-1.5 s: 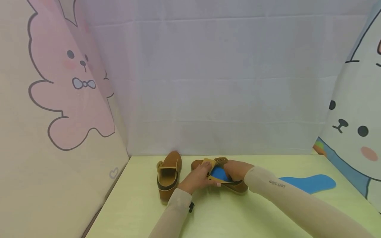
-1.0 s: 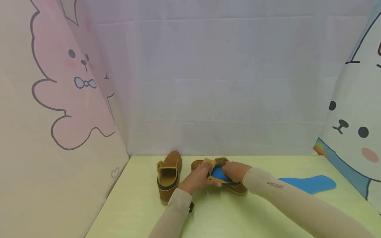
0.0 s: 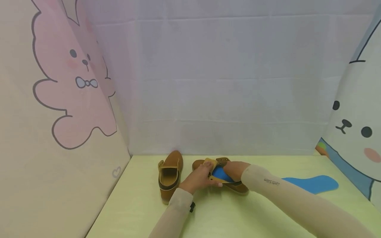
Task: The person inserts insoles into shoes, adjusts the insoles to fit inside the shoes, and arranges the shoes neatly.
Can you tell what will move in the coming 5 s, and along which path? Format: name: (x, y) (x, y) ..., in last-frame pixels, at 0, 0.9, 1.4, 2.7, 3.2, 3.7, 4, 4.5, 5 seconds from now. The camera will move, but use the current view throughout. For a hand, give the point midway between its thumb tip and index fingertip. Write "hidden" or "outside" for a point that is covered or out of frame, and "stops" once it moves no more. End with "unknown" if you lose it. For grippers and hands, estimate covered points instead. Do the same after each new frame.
left hand: (218, 174) (218, 174) (218, 174) (218, 174) (218, 174) (219, 168) (213, 166) (213, 173) (214, 171)
right hand: (230, 178) (230, 177) (231, 178) (226, 173) (226, 175) (228, 177) (227, 168) (229, 162) (229, 162)

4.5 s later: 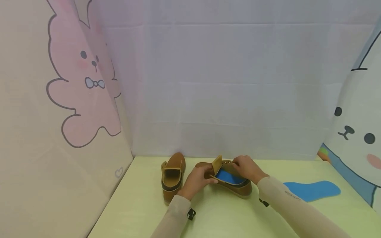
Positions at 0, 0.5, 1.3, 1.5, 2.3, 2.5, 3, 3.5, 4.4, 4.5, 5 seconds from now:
brown leather shoe: (224, 181) (225, 181) (224, 180) (224, 180) (224, 181) (224, 180) (222, 179) (223, 179) (217, 182) (216, 182) (211, 179)
blue insole: (227, 177) (228, 177) (232, 178) (232, 178) (232, 178) (232, 181) (230, 177) (230, 178) (218, 180) (217, 181) (211, 182)
left hand: (215, 175) (216, 173) (218, 172) (218, 172) (218, 172) (217, 173) (212, 172) (210, 172) (195, 166) (194, 165) (191, 164)
right hand: (231, 165) (232, 165) (232, 164) (232, 164) (229, 166) (228, 169) (228, 174) (227, 175) (220, 178) (218, 177) (212, 171)

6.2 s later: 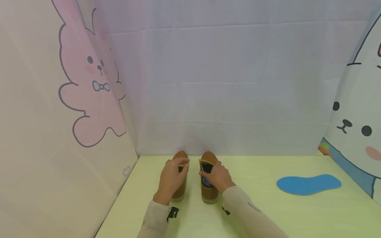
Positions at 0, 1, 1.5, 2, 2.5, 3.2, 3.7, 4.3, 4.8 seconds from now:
brown leather shoe: (209, 177) (214, 169) stops
brown leather shoe: (180, 174) (180, 174) (182, 173) (182, 172) (180, 171) (178, 159) (181, 144) (199, 139) (218, 143)
left hand: (188, 162) (173, 158) (177, 166) (176, 168) (174, 167) (170, 157) (172, 148) (190, 143) (209, 148)
right hand: (209, 170) (236, 168) (238, 170) (241, 175) (238, 179) (245, 182) (248, 183) (251, 180) (255, 180)

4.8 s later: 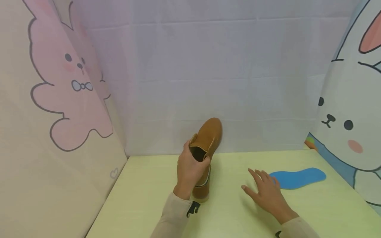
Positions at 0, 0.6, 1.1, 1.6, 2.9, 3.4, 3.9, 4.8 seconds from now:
brown leather shoe: (205, 146) (221, 157) (229, 168) (230, 173) (231, 177) (232, 179) (237, 177) (241, 172)
left hand: (199, 148) (216, 155) (225, 164) (226, 168) (225, 171) (228, 175) (234, 178) (236, 171)
right hand: (245, 178) (249, 178) (249, 179) (247, 181) (239, 185) (237, 185) (239, 183) (251, 174)

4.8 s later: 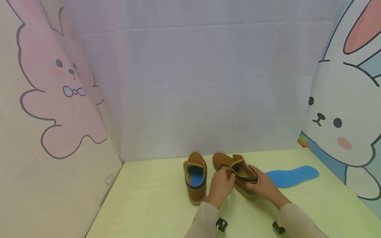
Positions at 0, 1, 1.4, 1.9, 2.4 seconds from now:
brown leather shoe: (237, 173) (239, 175) (240, 176) (241, 177) (242, 179)
left hand: (232, 172) (231, 163) (230, 161) (233, 163) (239, 166)
right hand: (246, 175) (247, 177) (250, 177) (249, 168) (244, 161)

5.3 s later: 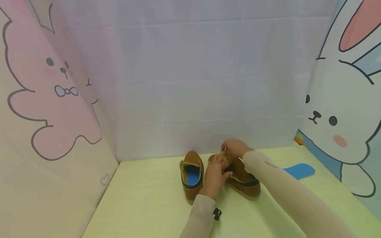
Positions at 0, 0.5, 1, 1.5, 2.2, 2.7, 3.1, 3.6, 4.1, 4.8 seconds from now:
left hand: (229, 167) (229, 168) (229, 166) (227, 168) (229, 171) (229, 171) (229, 172) (230, 172) (231, 178) (231, 176)
right hand: (222, 154) (223, 154) (226, 158) (235, 163) (237, 163) stops

